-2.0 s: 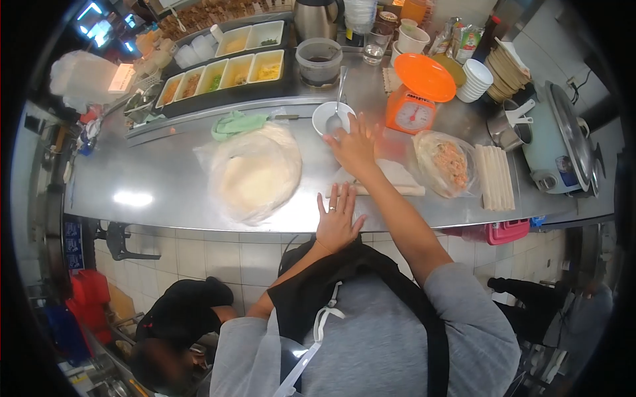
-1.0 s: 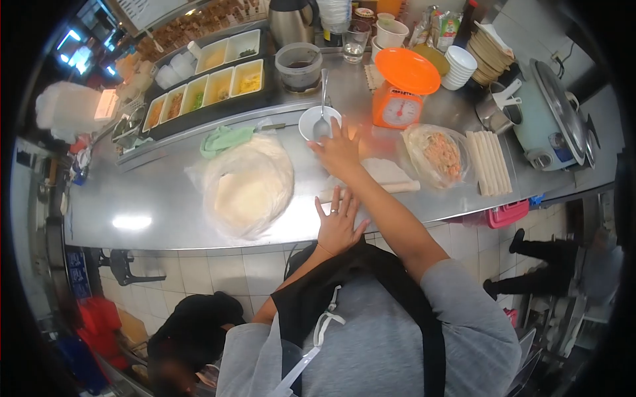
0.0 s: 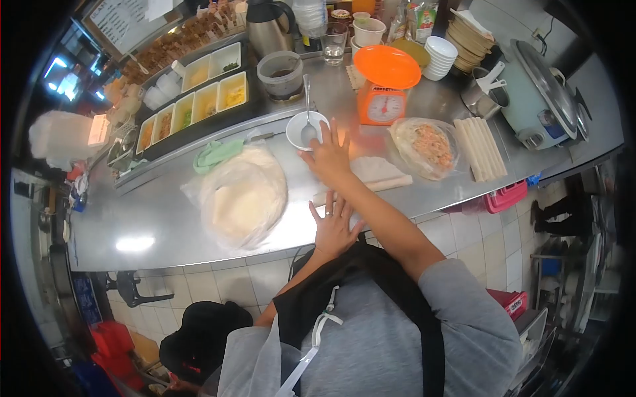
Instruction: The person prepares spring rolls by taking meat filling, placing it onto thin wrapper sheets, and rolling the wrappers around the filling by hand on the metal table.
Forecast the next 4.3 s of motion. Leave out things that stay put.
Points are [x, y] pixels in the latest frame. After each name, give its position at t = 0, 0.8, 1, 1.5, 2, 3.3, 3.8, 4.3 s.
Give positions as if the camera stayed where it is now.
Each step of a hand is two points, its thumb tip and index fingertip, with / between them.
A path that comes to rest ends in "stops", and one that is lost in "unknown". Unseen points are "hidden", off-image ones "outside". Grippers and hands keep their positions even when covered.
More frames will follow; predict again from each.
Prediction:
long pale spring roll: [366, 185] [367, 187] [362, 188] [362, 189] [366, 188] [358, 171] [358, 162] [358, 180]
left hand: [362, 221]/[349, 195] [363, 220]/[348, 192] [371, 218]/[358, 190] [383, 218]/[375, 190] [380, 217]/[376, 190] [348, 180]/[347, 173] [348, 166]/[349, 155] [348, 185]/[350, 173]
right hand: [302, 155]/[314, 136] [395, 181]/[394, 167] [366, 164]/[370, 153] [356, 151]/[355, 143] [391, 177]/[394, 167] [377, 172]/[355, 156] [376, 166]/[355, 149] [374, 182]/[354, 159]

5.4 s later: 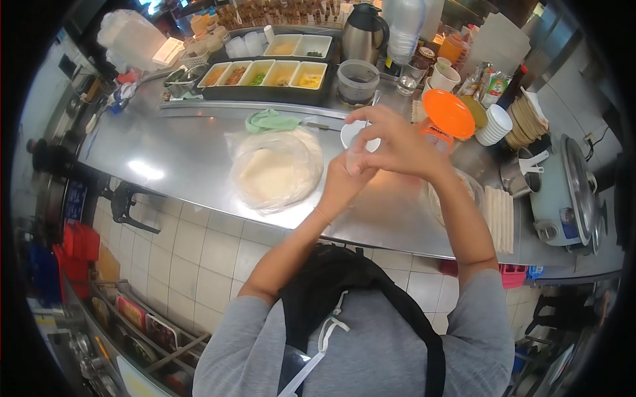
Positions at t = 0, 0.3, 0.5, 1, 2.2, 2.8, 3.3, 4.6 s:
long pale spring roll: [354, 165] [319, 178] [317, 182] [334, 181] [365, 177] [363, 184] [361, 178] [360, 163]
left hand: [378, 164]/[372, 156] [338, 153]/[337, 153] [337, 158]/[335, 159] [356, 155]/[353, 158] [386, 174]/[382, 172] [390, 191]/[386, 187] [385, 181]/[379, 171] [365, 205]/[343, 164]
right hand: [363, 155]/[367, 149] [358, 142]/[361, 137] [358, 155]/[363, 153] [342, 144]/[344, 139] [380, 178]/[382, 162] [381, 182]/[378, 170] [374, 183]/[372, 164] [337, 153]/[348, 122]

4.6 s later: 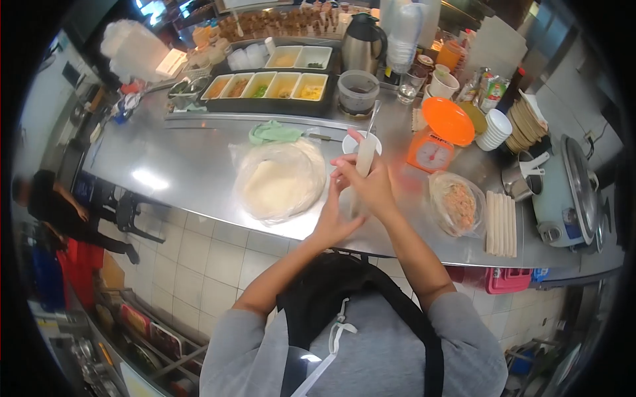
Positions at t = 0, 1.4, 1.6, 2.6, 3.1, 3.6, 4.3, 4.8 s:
long pale spring roll: [361, 174] [338, 167] [346, 164] [347, 165] [365, 166] [367, 169] [375, 181] [367, 180]
left hand: [367, 214]/[345, 175] [358, 172]/[350, 166] [363, 170]/[355, 166] [364, 166]/[357, 164] [386, 174]/[382, 176] [381, 165]/[379, 159] [388, 192]/[390, 183] [386, 188]/[379, 173]
right hand: [338, 164]/[349, 134] [360, 148]/[361, 145] [357, 144]/[360, 142] [352, 147]/[353, 145] [373, 164]/[375, 159] [372, 163]/[380, 154] [384, 185]/[385, 173] [383, 187]/[385, 177]

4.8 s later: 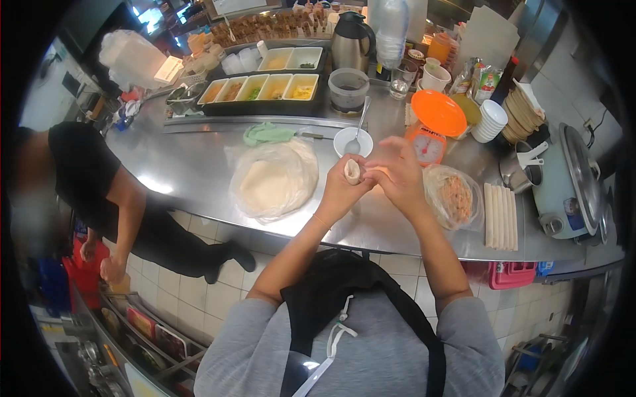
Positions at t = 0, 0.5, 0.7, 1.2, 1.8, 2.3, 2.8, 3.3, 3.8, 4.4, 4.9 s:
long pale spring roll: [352, 174] [348, 180] [343, 177] [333, 181] [312, 199] [326, 210] [503, 214] [502, 213] hidden hidden hidden
thin round wrapper sheet: hidden hidden hidden hidden hidden hidden hidden hidden [266, 185] [267, 185] [241, 163]
left hand: [372, 181]/[365, 167] [367, 189]/[365, 173] [364, 189]/[363, 169] [348, 182]/[343, 171] [338, 208]/[336, 192] [349, 195]/[342, 178] [381, 218]/[370, 185] [298, 250]/[293, 233] [252, 211]/[251, 203] [263, 193]/[262, 189] [215, 138]/[219, 129]
right hand: [367, 180]/[368, 169] [355, 186]/[354, 176] [351, 182]/[353, 175] [346, 184]/[340, 171] [323, 197]/[312, 186] [350, 194]/[347, 170] [498, 225]/[504, 210] [494, 217]/[502, 201] [440, 175]/[439, 162] [281, 184]/[275, 174] [279, 125]/[274, 101]

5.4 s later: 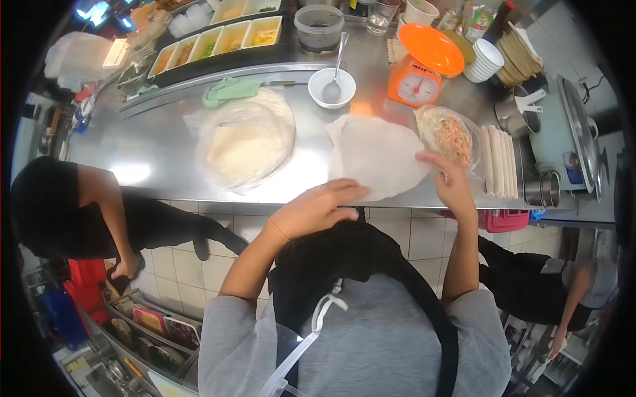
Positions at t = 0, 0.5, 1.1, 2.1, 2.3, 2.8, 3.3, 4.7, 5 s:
thin round wrapper sheet: [378, 157] [367, 160] [364, 163] [368, 158] [367, 153] [367, 159] [378, 138] [385, 171] [380, 169]
left hand: [352, 205]/[363, 188] [330, 186]/[335, 170] [331, 192]/[332, 178] [329, 132]/[325, 118] [328, 163]/[313, 148] [326, 170]/[326, 149] [414, 186]/[436, 161] [353, 136]/[348, 113] [466, 360]/[528, 292]
right hand: [441, 175]/[425, 161] [405, 186]/[400, 175] [409, 174]/[411, 161] [405, 189]/[406, 176] [405, 188]/[406, 176] [395, 179]/[393, 167] [439, 171]/[423, 162] [415, 126]/[418, 112] [414, 146]/[414, 133]

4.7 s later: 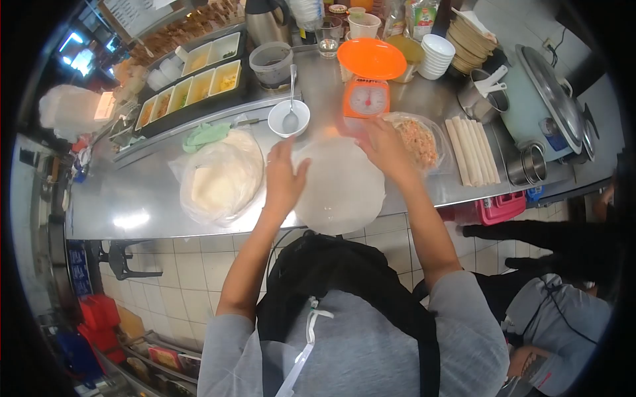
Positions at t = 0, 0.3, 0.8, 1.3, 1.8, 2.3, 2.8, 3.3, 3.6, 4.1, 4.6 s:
left hand: [303, 158]/[294, 139] [377, 350]/[450, 271] outside/[481, 324] outside/[478, 324] [351, 344]/[411, 251] [439, 323]/[479, 214] [373, 392]/[494, 285] outside/[495, 318] outside/[501, 336] [355, 184]/[346, 121] [323, 159]/[321, 121]
right hand: [361, 136]/[362, 123] [365, 155]/[364, 144] [370, 162]/[368, 147] [368, 164]/[366, 147] [410, 121]/[416, 110] [444, 79]/[452, 68] [424, 156]/[423, 142] [408, 165]/[406, 150] [400, 170]/[398, 153] [397, 175]/[393, 157] [383, 187]/[379, 172]

